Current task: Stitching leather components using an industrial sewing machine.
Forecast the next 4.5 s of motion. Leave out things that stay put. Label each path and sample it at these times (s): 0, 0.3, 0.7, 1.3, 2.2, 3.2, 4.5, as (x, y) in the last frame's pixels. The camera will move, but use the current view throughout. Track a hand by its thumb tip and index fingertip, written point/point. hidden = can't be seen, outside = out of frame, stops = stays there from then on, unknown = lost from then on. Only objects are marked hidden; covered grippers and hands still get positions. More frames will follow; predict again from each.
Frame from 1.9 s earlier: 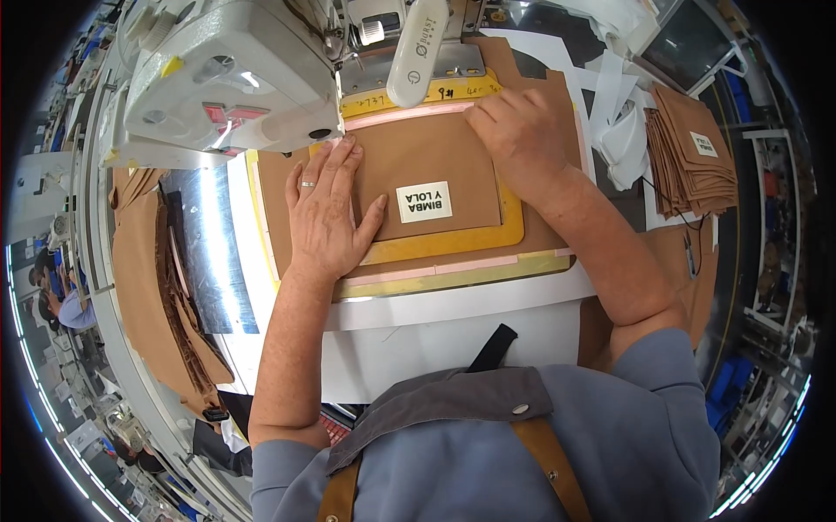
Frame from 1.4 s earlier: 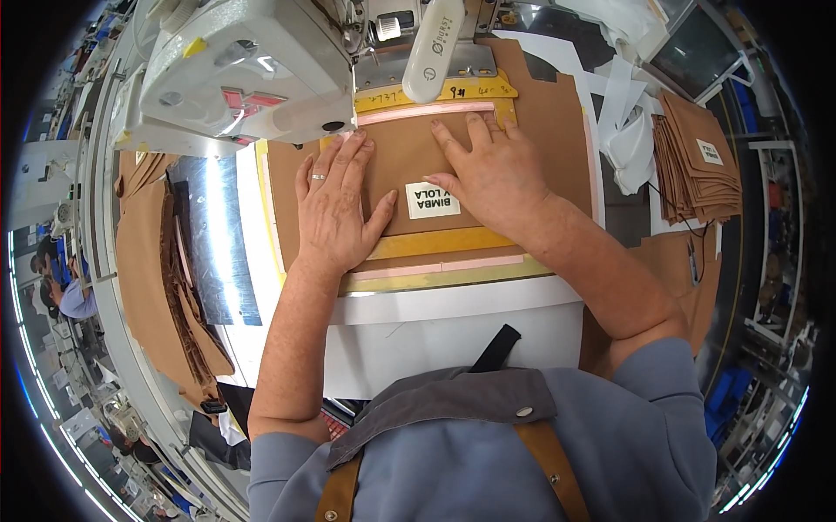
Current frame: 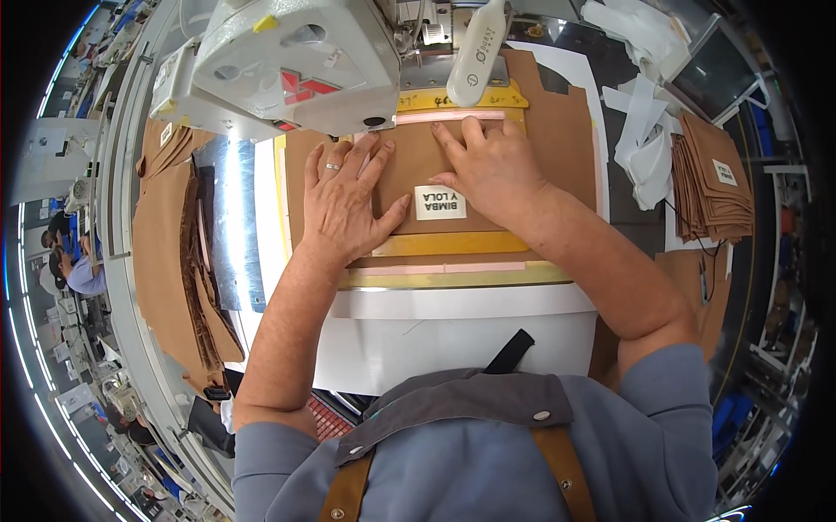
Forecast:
left hand: (402, 197)/(389, 144) (388, 196)/(366, 134) (374, 192)/(342, 137) (309, 132)/(268, 108) (358, 321)/(319, 286) (373, 324)/(346, 290) (394, 377)/(392, 351)
right hand: (442, 180)/(444, 127) (424, 180)/(430, 127) (416, 180)/(425, 133) (405, 184)/(409, 138) (403, 180)/(408, 144) (459, 380)/(467, 375) (451, 377)/(462, 377)

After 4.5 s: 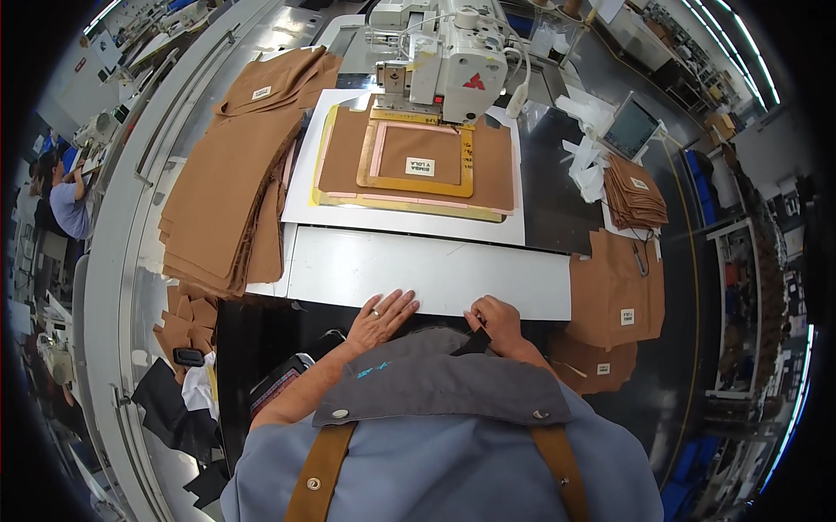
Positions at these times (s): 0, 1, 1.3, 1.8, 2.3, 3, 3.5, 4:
left hand: (407, 335)/(414, 302) (389, 287)/(395, 271) (354, 176)/(354, 165) (363, 122)/(347, 115) (356, 120)/(344, 125) (356, 121)/(343, 126) (336, 125)/(330, 117) (330, 161)/(315, 142)
right hand: (467, 316)/(476, 317) (473, 309)/(481, 307) (494, 284)/(497, 267) (496, 295)/(499, 277) (496, 297)/(500, 280) (494, 298)/(498, 279) (490, 289)/(494, 273) (490, 281)/(494, 266)

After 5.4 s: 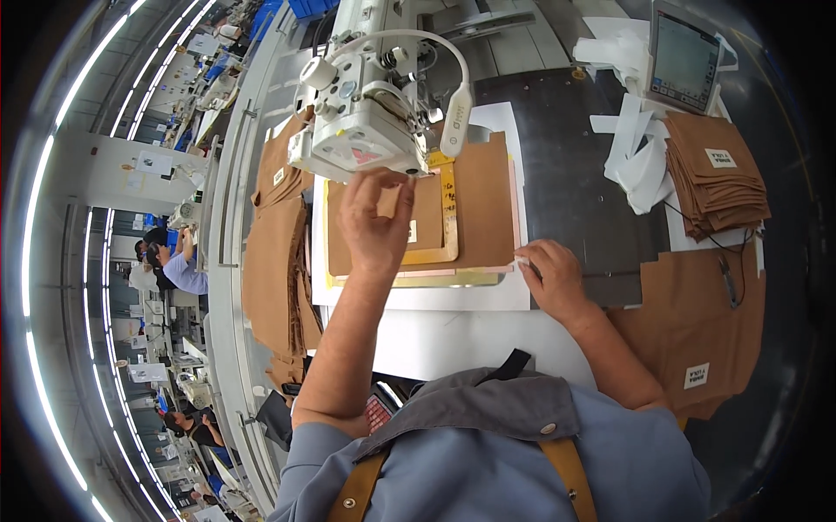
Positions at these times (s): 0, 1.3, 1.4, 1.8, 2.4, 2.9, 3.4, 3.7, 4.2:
thin sewing thread: hidden hidden hidden hidden hidden hidden hidden (407, 139) (425, 164)
left hand: (411, 181)/(401, 177) (392, 124)/(391, 121) (397, 136)/(397, 134) (389, 181)/(385, 181) (422, 318)/(413, 286) stops
right hand: (526, 263)/(523, 252) (528, 252)/(527, 250) (530, 251)/(529, 249) (530, 250)/(531, 246) (418, 146)/(414, 137) (411, 139)/(413, 129) (410, 144)/(415, 139) (405, 147)/(414, 138) (433, 156)/(427, 152)

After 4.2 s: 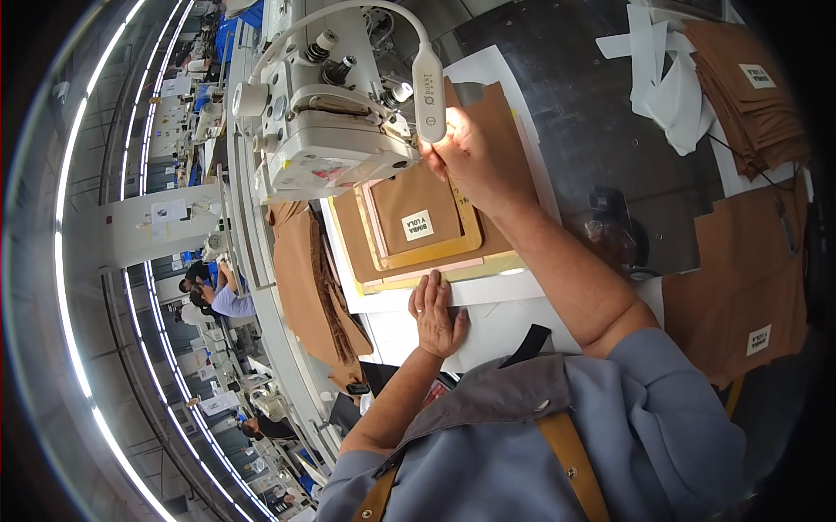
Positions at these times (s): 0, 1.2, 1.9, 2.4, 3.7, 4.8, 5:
thin sewing thread: (421, 147) (427, 146) (471, 178) (475, 257) (504, 333) (511, 400) (544, 392)
left hand: (463, 312)/(447, 281) (388, 324)/(386, 327) (405, 373)/(407, 375) (440, 307)/(449, 291) (254, 476)/(264, 470) (511, 415)/(517, 412) (535, 393)/(536, 386)
right hand: (426, 136)/(419, 133) (426, 140)/(426, 146) (487, 171)/(475, 183) (511, 221)/(497, 233) (536, 264)/(540, 260) (516, 401)/(514, 388) (557, 404)/(554, 392)

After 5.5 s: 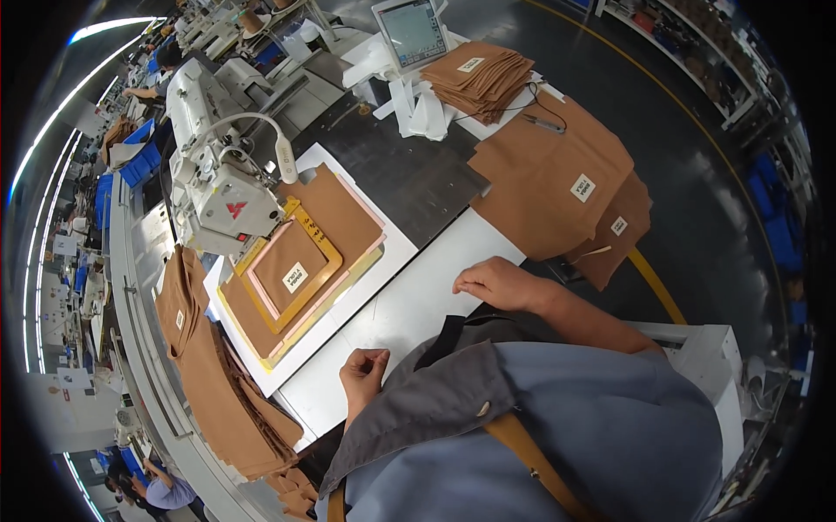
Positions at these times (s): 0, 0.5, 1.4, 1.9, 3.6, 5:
metal thread snips with black cord: (545, 124) (542, 119) (415, 310) hidden (386, 284) (429, 197)
thin sewing thread: (384, 347) (382, 351) (397, 326) hidden (360, 297) (341, 325)
left hand: (386, 351)/(383, 354) (386, 357)/(384, 361) (399, 331)/(397, 334) (399, 328)/(396, 327) (358, 307)/(354, 314) (354, 341)/(351, 344)
right hand: (462, 288)/(457, 290) (538, 123)/(536, 111) (419, 312)/(406, 304) (398, 312)/(411, 312) (392, 295)/(390, 279) (432, 202)/(421, 183)

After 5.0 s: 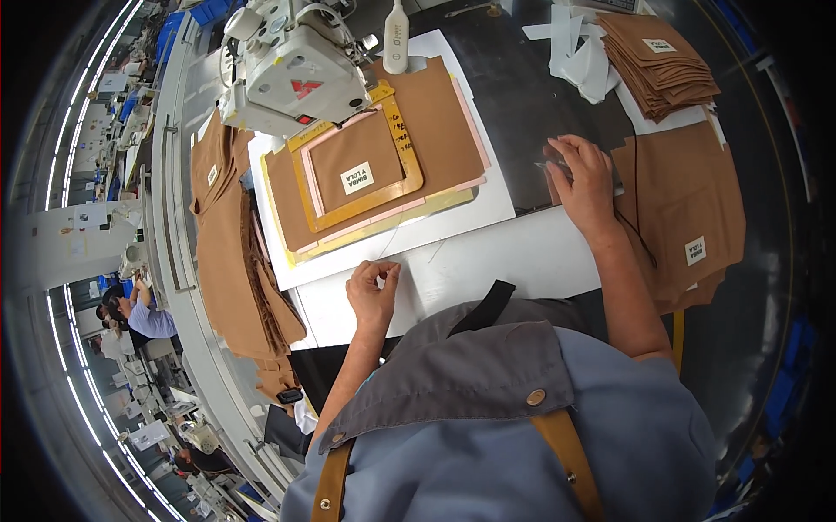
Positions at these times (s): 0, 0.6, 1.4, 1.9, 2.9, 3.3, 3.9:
metal thread snips with black cord: (555, 163) (569, 175) (569, 175) (569, 175) (569, 175) hidden hidden
white wiping cloth: hidden hidden (705, 107) (715, 98) (510, 80) (452, 83) (411, 127)
left hand: (397, 269)/(392, 270) (391, 228)/(384, 238) (395, 233)/(389, 233) (398, 233)/(394, 234) (418, 233)/(415, 230) (414, 236)/(413, 235) (413, 239)/(411, 237)
right hand: (554, 167)/(553, 141) (638, 145)/(636, 137) (702, 106)/(707, 93) (715, 94)/(711, 92) (505, 41)/(504, 23) (443, 102)/(439, 91) (373, 113)/(371, 102)

